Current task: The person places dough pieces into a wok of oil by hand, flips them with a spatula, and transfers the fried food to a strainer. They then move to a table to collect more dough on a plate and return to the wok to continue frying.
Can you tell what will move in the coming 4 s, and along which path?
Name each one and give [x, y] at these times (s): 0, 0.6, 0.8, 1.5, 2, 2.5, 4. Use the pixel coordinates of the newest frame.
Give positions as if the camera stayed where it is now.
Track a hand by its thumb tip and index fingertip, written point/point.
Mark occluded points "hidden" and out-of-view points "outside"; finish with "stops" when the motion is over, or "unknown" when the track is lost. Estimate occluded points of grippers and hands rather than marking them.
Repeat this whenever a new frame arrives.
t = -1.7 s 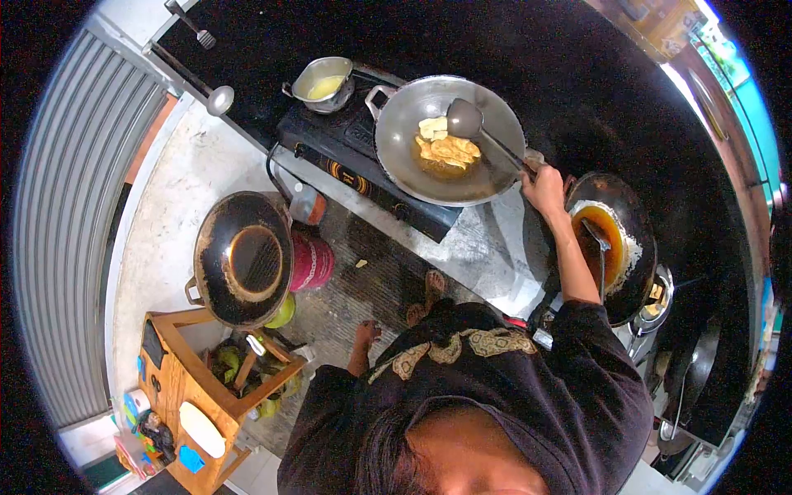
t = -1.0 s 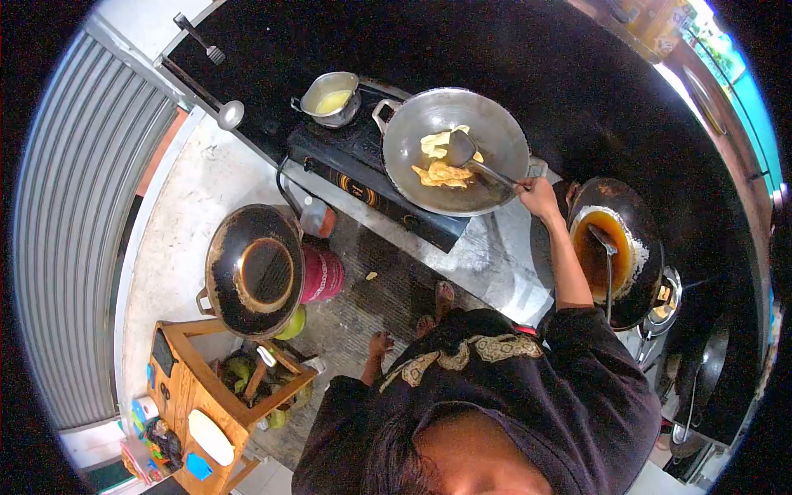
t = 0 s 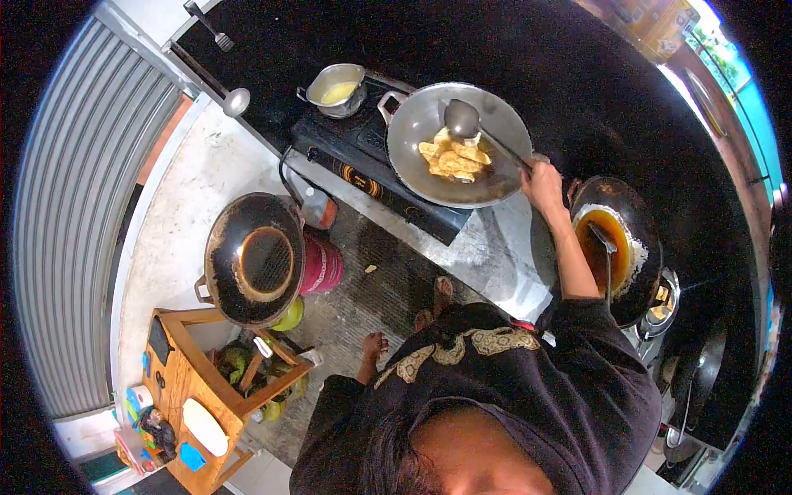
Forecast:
long metal spatula: [485, 134] [505, 159] [493, 148] [485, 135] [479, 130] [495, 136] [510, 135]
right hand: [524, 170]/[526, 160] [539, 186]/[544, 182] [534, 182]/[539, 176] [526, 163]/[526, 153] [521, 160]/[521, 149] [537, 167]/[536, 155] [549, 171]/[552, 161]

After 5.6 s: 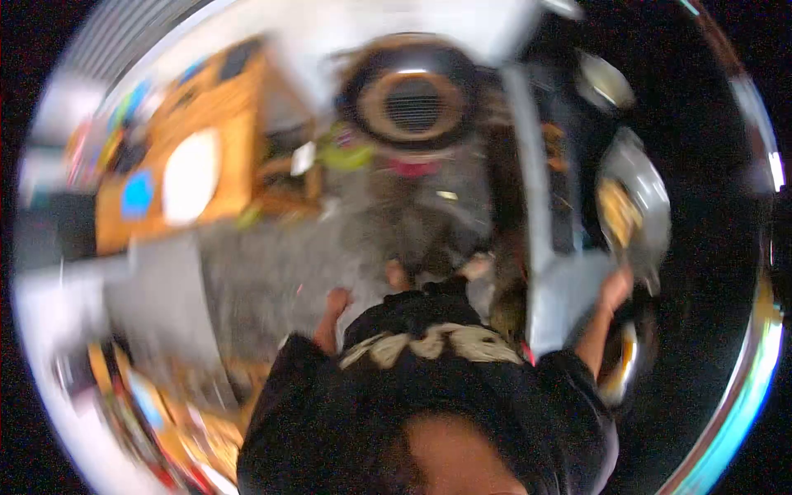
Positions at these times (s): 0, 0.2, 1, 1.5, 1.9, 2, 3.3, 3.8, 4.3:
white plate of raw dough: [191, 176] [191, 176] [184, 183] [172, 184] [97, 277] [95, 291] [151, 408] stops
left hand: [352, 303]/[348, 295] [343, 307]/[341, 305] [171, 230]/[176, 228] [172, 205]/[173, 200] [105, 298]/[104, 286] [102, 313]/[101, 302] [156, 402]/[162, 405] stops
right hand: [614, 271]/[619, 265] [611, 258]/[619, 253] [211, 150]/[218, 151] [209, 136]/[224, 139] [94, 237]/[105, 228] [90, 252]/[101, 245] [147, 402]/[145, 401] stops

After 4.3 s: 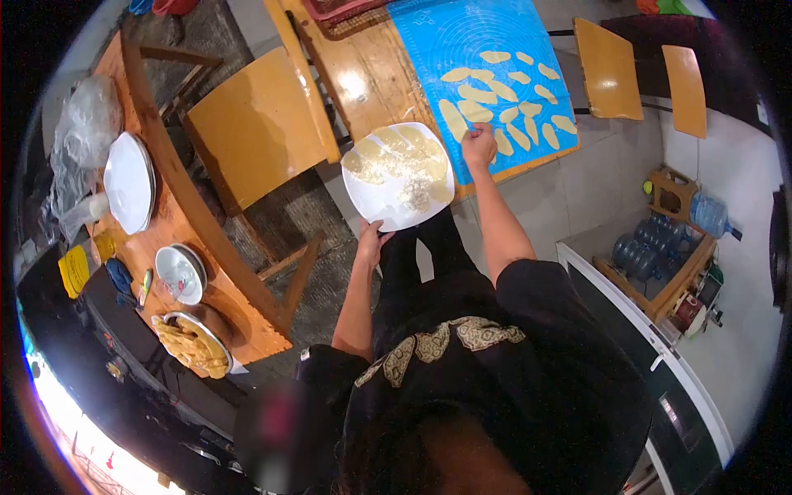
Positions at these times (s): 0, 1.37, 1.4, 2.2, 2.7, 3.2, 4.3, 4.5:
white plate of raw dough: [397, 176] [342, 408] [342, 417] [337, 455] [326, 477] [322, 482] stops
left hand: [381, 222]/[376, 210] [372, 445]/[364, 440] [371, 450]/[364, 446] [336, 466]/[339, 466] [294, 483]/[300, 486] [231, 463]/[225, 458] [240, 428]/[242, 425] [238, 427]/[241, 424]
right hand: [470, 133]/[476, 127] [352, 309]/[355, 304] [348, 317]/[351, 311] [251, 384]/[251, 377] [244, 465]/[250, 459] [235, 477]/[233, 475] [194, 451]/[193, 452] [192, 456]/[190, 454]

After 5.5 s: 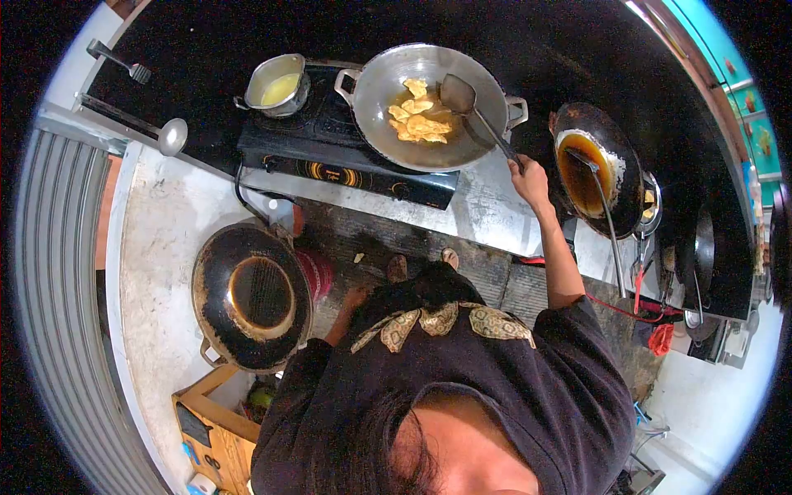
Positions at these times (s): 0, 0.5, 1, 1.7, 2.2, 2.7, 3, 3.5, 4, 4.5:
long metal spatula: [479, 118] [462, 110] [447, 109] [468, 115] [461, 123] [469, 149] [495, 122] [491, 117] [468, 130] [449, 132]
batch of frying dough pieces: [418, 116] [422, 120] [423, 120] [417, 121] [424, 124] [426, 114] [423, 109] [423, 113] [394, 114] [417, 131]
right hand: [510, 161]/[519, 158] [509, 160]/[505, 162] [483, 152]/[488, 147] [501, 151]/[498, 153] [490, 159]/[497, 153] [532, 192]/[529, 174] [523, 166]/[526, 150] [525, 145]/[525, 145] [506, 151]/[504, 160] [491, 155]/[493, 150]

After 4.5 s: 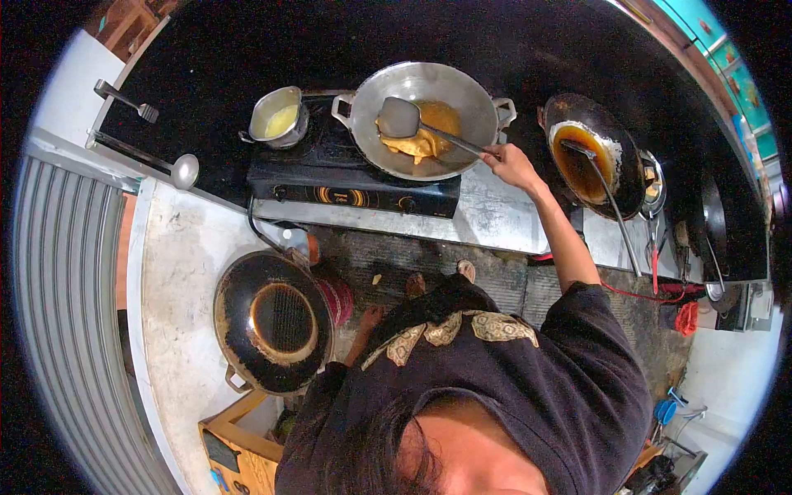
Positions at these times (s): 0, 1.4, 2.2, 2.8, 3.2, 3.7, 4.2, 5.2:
long metal spatula: [433, 131] [463, 109] [452, 121] [438, 96] [457, 112] [460, 132] [485, 143] hidden
batch of frying dough pieces: [412, 142] [420, 127] [414, 134] stops
mesh strainer with red handle: [652, 191] [652, 191] [652, 191] [652, 191] [652, 191] [652, 191] [652, 191] [665, 205]
left hand: [385, 307]/[384, 308] [385, 310]/[383, 310] [382, 309]/[381, 308] [382, 308]/[380, 306] [384, 315]/[379, 309] [387, 302]/[386, 298] [398, 302]/[397, 301] [538, 303]/[534, 305]
right hand: [483, 154]/[485, 150] [497, 139]/[501, 138] [490, 135]/[492, 146] [477, 129]/[480, 121] [499, 143]/[500, 132] [493, 173]/[482, 151] [481, 191]/[496, 163] [659, 248]/[656, 250]

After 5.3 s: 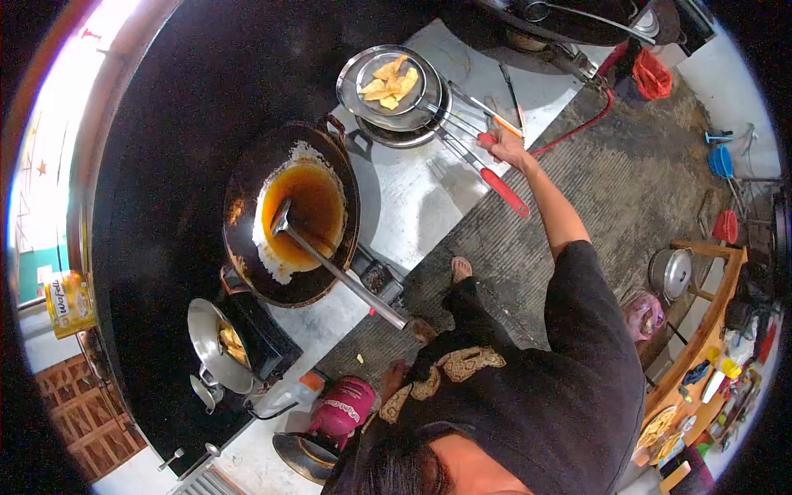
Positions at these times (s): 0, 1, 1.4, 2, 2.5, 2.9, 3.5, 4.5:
mesh strainer with red handle: [413, 99] [619, 403] [645, 462] [663, 478] [666, 468] [670, 461] [672, 456] [662, 462]
small batch of golden fried pieces: [390, 83] [636, 413] [659, 465] [675, 475] [678, 465] [681, 454] [678, 445] [677, 429]
left hand: [402, 360]/[405, 358] [432, 343]/[430, 345] [555, 360]/[549, 362] [653, 419]/[650, 413] [685, 415]/[681, 409] [687, 419]/[685, 413] [692, 417]/[691, 409] [688, 415]/[686, 405]
right hand: [478, 145]/[483, 146] [566, 460]/[566, 456] [595, 483]/[600, 479] [627, 488]/[629, 485] [632, 487]/[634, 485] stops

